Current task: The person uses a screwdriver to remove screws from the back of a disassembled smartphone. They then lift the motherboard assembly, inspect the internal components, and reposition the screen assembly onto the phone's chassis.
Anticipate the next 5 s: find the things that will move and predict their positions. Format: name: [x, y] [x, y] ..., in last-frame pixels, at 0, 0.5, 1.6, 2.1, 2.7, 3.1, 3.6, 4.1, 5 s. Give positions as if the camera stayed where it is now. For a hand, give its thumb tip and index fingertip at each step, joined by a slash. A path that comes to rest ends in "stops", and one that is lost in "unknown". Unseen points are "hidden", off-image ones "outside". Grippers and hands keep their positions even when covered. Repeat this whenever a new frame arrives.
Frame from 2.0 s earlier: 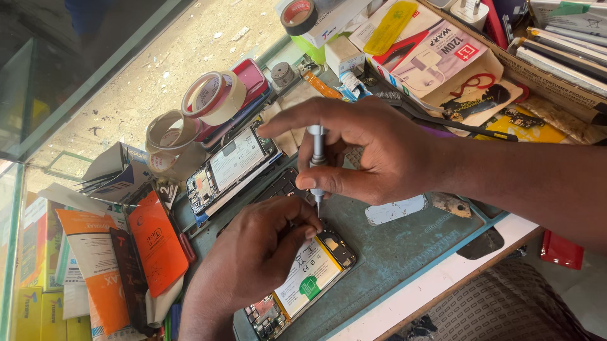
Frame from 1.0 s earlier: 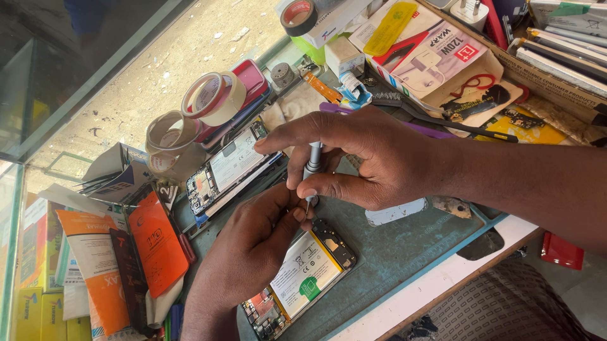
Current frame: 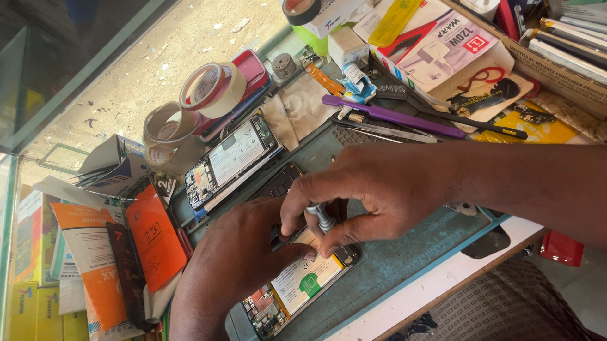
silver precision screwdriver: [324, 221] [327, 229] [333, 236] [334, 233] [332, 232] [329, 226] [328, 229] [331, 233] [335, 238]
left hand: [307, 258]/[298, 221] [309, 254]/[303, 225] [296, 249]/[292, 225] [310, 254]/[294, 224] [309, 251]/[294, 222] [309, 254]/[300, 217] [309, 254]/[299, 218] [309, 253]/[297, 226] [303, 247]/[291, 225]
right hand: [329, 258]/[291, 232] [336, 267]/[293, 247] [347, 285]/[291, 259] [337, 280]/[288, 258] [342, 273]/[292, 255] [338, 258]/[282, 240] [337, 259]/[281, 244] [338, 267]/[287, 251] [347, 290]/[288, 262]

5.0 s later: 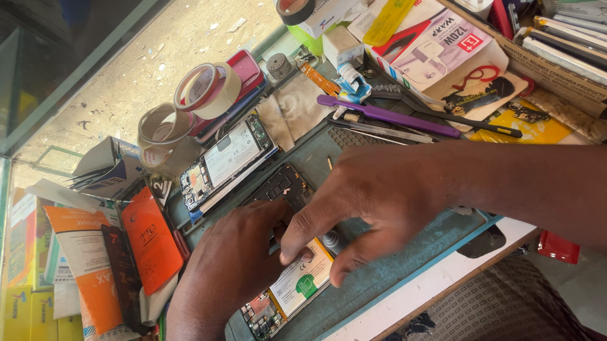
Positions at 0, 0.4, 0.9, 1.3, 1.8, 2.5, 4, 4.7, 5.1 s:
silver precision screwdriver: [330, 240] [327, 242] [322, 212] [319, 175] [320, 172] [319, 157] [316, 153] [312, 149] [308, 145]
left hand: [300, 248]/[287, 226] [296, 250]/[288, 226] [306, 257]/[289, 229] [335, 259]/[337, 250] [324, 255]/[321, 242] [299, 220]/[309, 221] [296, 207]/[301, 220] [292, 202]/[301, 210] [286, 200]/[300, 207]
right hand: [342, 292]/[283, 265] [334, 280]/[279, 264] [321, 246]/[275, 218] [310, 204]/[267, 167] [310, 200]/[265, 159] [306, 180]/[276, 118] [308, 182]/[279, 115] [302, 177]/[276, 103] [303, 177]/[264, 100]

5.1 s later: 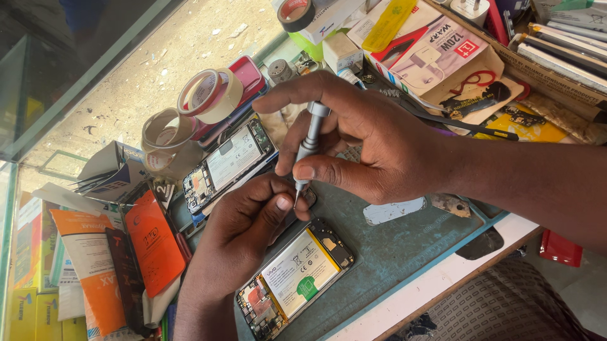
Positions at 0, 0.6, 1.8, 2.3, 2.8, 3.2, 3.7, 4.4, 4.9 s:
silver precision screwdriver: [308, 147] [313, 232] [320, 248] [323, 253] [322, 251] [323, 246] [322, 251] [308, 171] [319, 148]
left hand: [287, 201]/[301, 208] [301, 254]/[297, 228] [288, 245]/[286, 228] [281, 238]/[290, 230] [283, 242]/[292, 229] [287, 243]/[288, 229] [284, 243]/[287, 230] [348, 269]/[299, 218] [297, 237]/[270, 227]
right hand: [304, 177]/[265, 104] [329, 263]/[286, 246] [330, 287]/[273, 268] [338, 292]/[289, 279] [339, 283]/[273, 274] [328, 291]/[273, 268] [329, 293]/[281, 272] [303, 197]/[268, 163] [320, 163]/[285, 119]

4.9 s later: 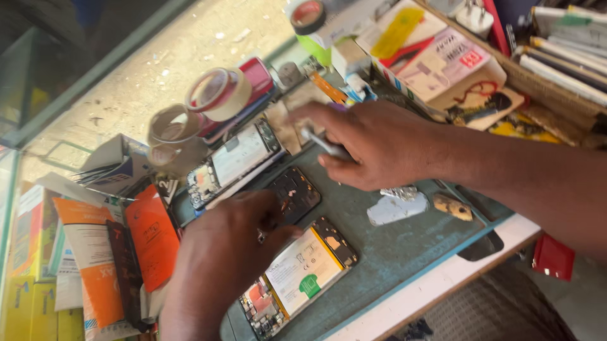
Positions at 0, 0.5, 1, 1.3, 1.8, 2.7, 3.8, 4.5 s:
silver precision screwdriver: [328, 146] [339, 161] [333, 158] [331, 158] [299, 164] [299, 164] [323, 188] [328, 183]
left hand: [301, 232]/[275, 221] [269, 231]/[255, 214] [266, 239]/[257, 220] [222, 227]/[200, 209] [225, 218]/[210, 213] [242, 237]/[227, 226] [252, 250]/[246, 239] [255, 259]/[241, 246]
right hand: [326, 161]/[295, 117] [345, 176]/[317, 148] [337, 171]/[309, 148] [325, 172]/[301, 148] [293, 274]/[276, 234] [318, 288]/[270, 244] [318, 190]/[323, 165] [327, 179]/[329, 160]

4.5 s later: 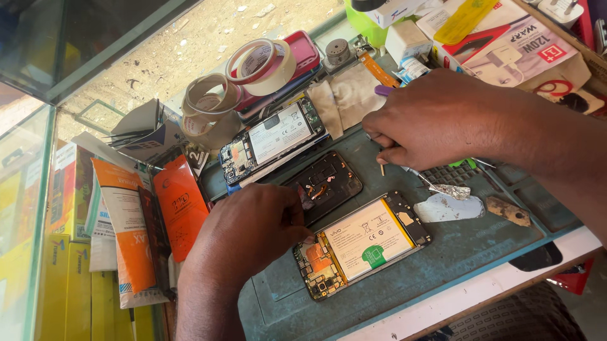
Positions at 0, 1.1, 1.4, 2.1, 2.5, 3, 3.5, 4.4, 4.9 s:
opened smartphone with white battery and green sticker: [360, 245] [355, 255] [327, 205] [319, 152] [324, 156] [329, 155] [335, 157] [336, 153] [327, 151]
left hand: [306, 236]/[291, 221] [298, 199]/[297, 192] [206, 139]/[265, 159] [309, 165]/[298, 132] [322, 172]/[310, 146] [328, 175]/[314, 154] [331, 171]/[317, 153] [331, 169]/[318, 143] [305, 164]/[307, 138]
right hand: [390, 160]/[392, 141] [387, 276]/[334, 226] [359, 232]/[334, 175] [336, 142]/[320, 126] [339, 151]/[327, 136] [342, 145]/[331, 133] [340, 145]/[335, 137] [338, 144]/[327, 133] [336, 144]/[323, 126]

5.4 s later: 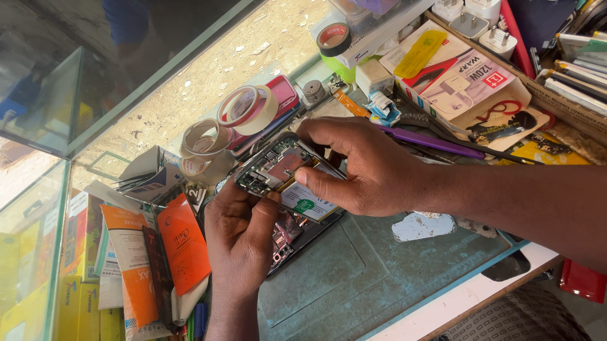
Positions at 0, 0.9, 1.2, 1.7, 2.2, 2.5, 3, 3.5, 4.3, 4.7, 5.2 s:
opened smartphone with white battery and green sticker: [295, 181] [295, 175] [294, 175] [291, 179] [286, 185] [288, 185] [293, 184] [301, 184] [278, 162] [274, 186] [277, 211]
left hand: [272, 193]/[277, 176] [273, 187]/[280, 173] [270, 188]/[278, 172] [280, 184]/[279, 172] [273, 188]/[270, 172] [274, 189]/[274, 173] [281, 186]/[278, 172] [293, 192]/[291, 182] [254, 181]/[250, 156] [238, 200]/[227, 127] [245, 182]/[229, 153]
right hand: [300, 179]/[290, 160] [301, 173]/[290, 152] [300, 173]/[285, 153] [297, 176]/[283, 156] [296, 185]/[288, 167] [300, 177]/[290, 166] [306, 181]/[286, 160] [311, 181]/[296, 169] [299, 225]/[274, 106] [308, 243]/[260, 149] [299, 209]/[279, 198]

